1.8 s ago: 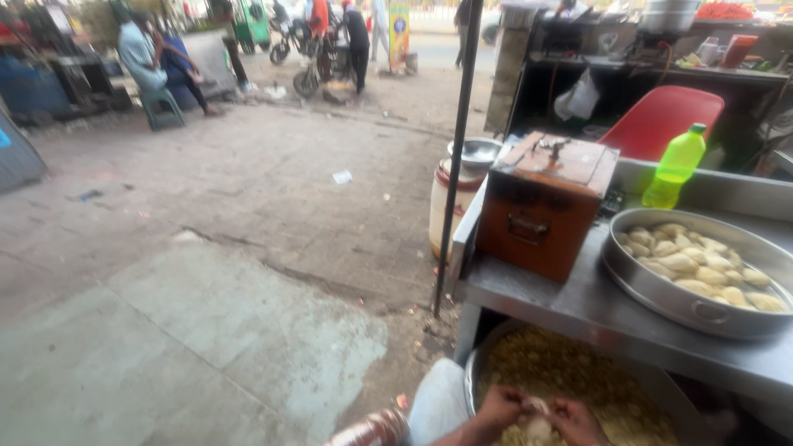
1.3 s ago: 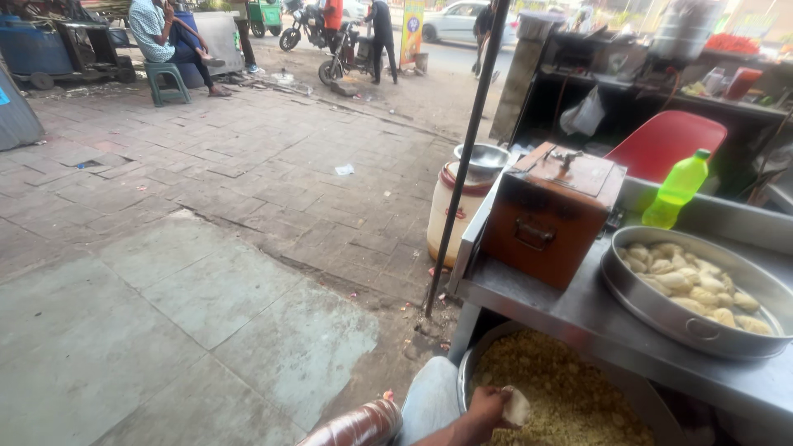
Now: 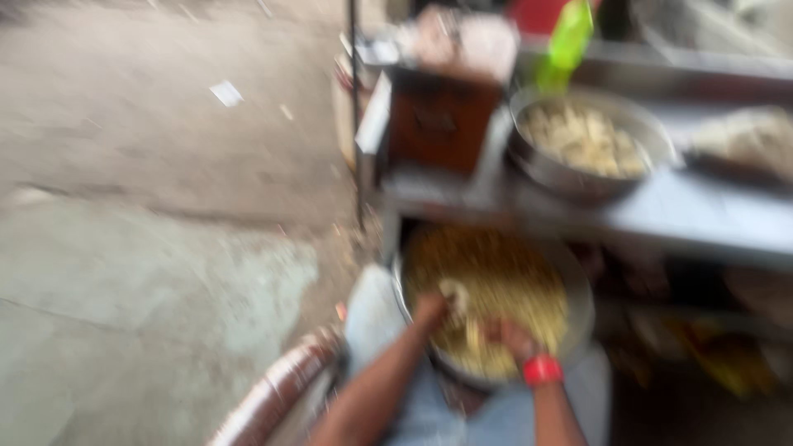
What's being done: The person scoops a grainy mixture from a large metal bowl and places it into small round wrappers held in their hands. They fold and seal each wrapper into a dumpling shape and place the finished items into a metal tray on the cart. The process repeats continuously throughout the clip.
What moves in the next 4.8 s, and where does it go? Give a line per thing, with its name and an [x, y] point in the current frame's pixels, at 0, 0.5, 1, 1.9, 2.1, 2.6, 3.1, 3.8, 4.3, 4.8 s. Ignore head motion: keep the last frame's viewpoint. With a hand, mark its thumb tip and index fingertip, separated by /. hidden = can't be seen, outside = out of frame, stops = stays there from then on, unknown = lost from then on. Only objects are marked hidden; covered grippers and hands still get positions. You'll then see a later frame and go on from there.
dumpling wrapper: [454, 299] [466, 319] [466, 315] [466, 314] [466, 313] [469, 320] [463, 317] [466, 316] stops
left hand: [461, 299]/[465, 288] [460, 305]/[465, 309] [465, 310]/[468, 314] [471, 310]/[475, 312] [471, 312]/[474, 312] [472, 321]/[477, 315] [464, 318]/[470, 310] stops
right hand: [480, 331]/[471, 321] [481, 320]/[473, 303] [486, 314]/[485, 291] [479, 320]/[483, 312] [480, 319]/[483, 313] [481, 322]/[484, 317] [475, 322]/[473, 317] [480, 319]/[476, 312] stops

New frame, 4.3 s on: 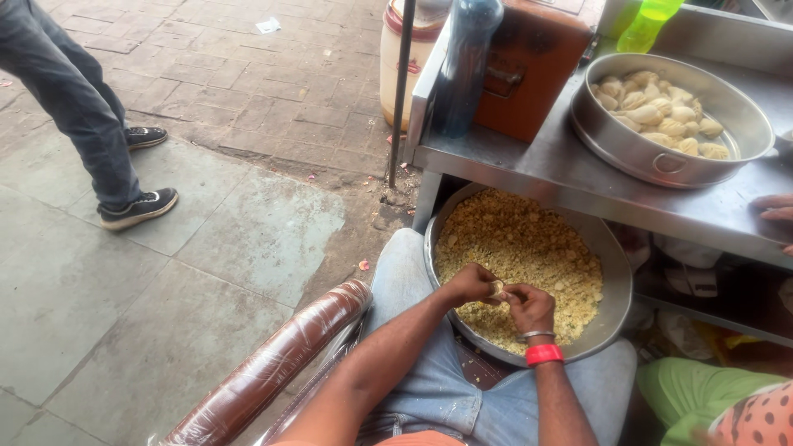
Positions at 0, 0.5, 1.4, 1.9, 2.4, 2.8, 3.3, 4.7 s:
dumpling wrapper: [498, 291] [500, 291] [501, 291] [502, 292] [503, 289] [508, 295] [513, 289] [496, 315]
left hand: [497, 290]/[501, 286] [494, 291]/[501, 287] [499, 293]/[503, 282] [497, 294]/[501, 278] [501, 284]/[500, 280] [507, 293]/[505, 271] [516, 295]/[520, 276] [505, 314]/[521, 290]
right hand: [508, 292]/[507, 286] [509, 293]/[503, 290] [510, 293]/[504, 289] [506, 291]/[502, 290] [512, 293]/[504, 287] [511, 293]/[506, 290] [525, 285]/[526, 281] [514, 310]/[517, 305]

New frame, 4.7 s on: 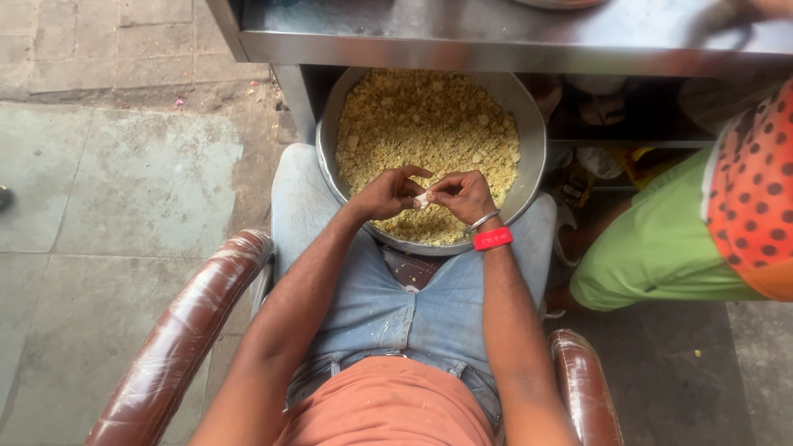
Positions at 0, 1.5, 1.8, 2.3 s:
dumpling wrapper: [423, 198] hidden outside outside
left hand: [419, 203]/[430, 173] [377, 151]/[377, 149] [391, 151]/[388, 146] [385, 154]/[385, 151]
right hand: [428, 196]/[429, 190] [463, 147]/[470, 133] [470, 146]/[474, 137] outside

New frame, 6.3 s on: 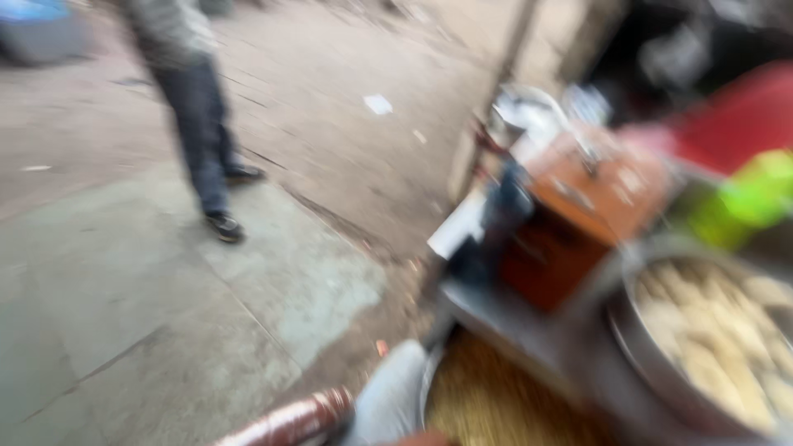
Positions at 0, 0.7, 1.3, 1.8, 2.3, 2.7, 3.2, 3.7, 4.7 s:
dumpling wrapper: hidden hidden outside outside [452, 429] [454, 436] [452, 435] outside outside
left hand: outside outside outside outside [449, 422]/[454, 430] [459, 432]/[463, 434] [449, 418]/[454, 426] outside outside
right hand: [518, 357]/[516, 353] [685, 336]/[669, 320] outside outside outside outside outside outside/[499, 436] outside

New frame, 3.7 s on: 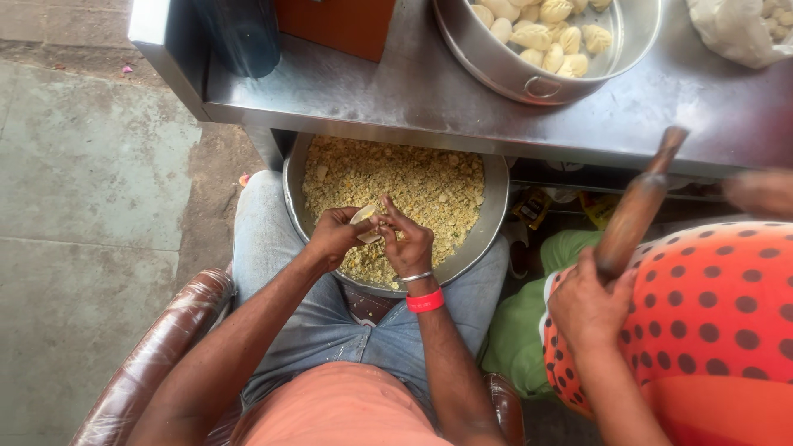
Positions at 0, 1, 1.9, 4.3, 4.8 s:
dumpling wrapper: [367, 223] [382, 212] [375, 200] hidden hidden
left hand: [370, 220]/[375, 222] [391, 209]/[391, 205] [373, 205]/[372, 184] unknown
right hand: [379, 219]/[383, 197] [399, 220]/[402, 215] [394, 209]/[395, 201] unknown

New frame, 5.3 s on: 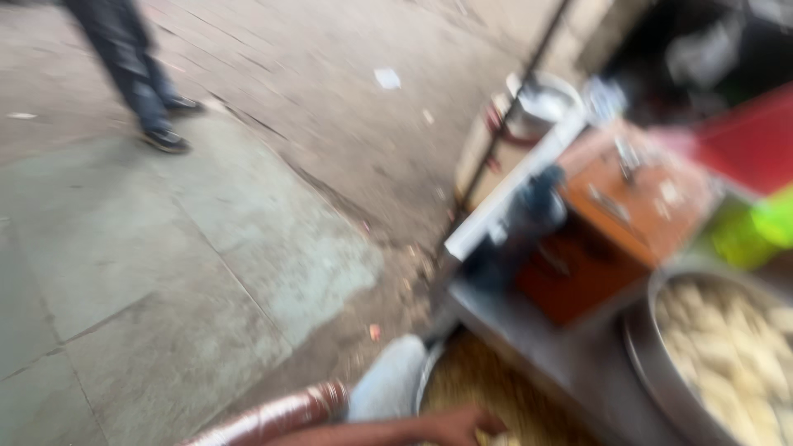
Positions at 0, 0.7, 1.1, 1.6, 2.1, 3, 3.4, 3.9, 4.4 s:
large metal bowl of filling: [496, 396] [496, 396] [496, 396] [496, 396] [496, 396] [496, 396] outside outside hidden
dumpling wrapper: [498, 440] outside outside outside outside hidden hidden hidden hidden
left hand: outside/[503, 441] outside outside/[506, 442] outside/[512, 436] outside outside/[414, 437] [441, 376]/[429, 365] [438, 380]/[423, 373] outside
right hand: [508, 400]/[517, 394] outside outside outside outside outside outside outside outside

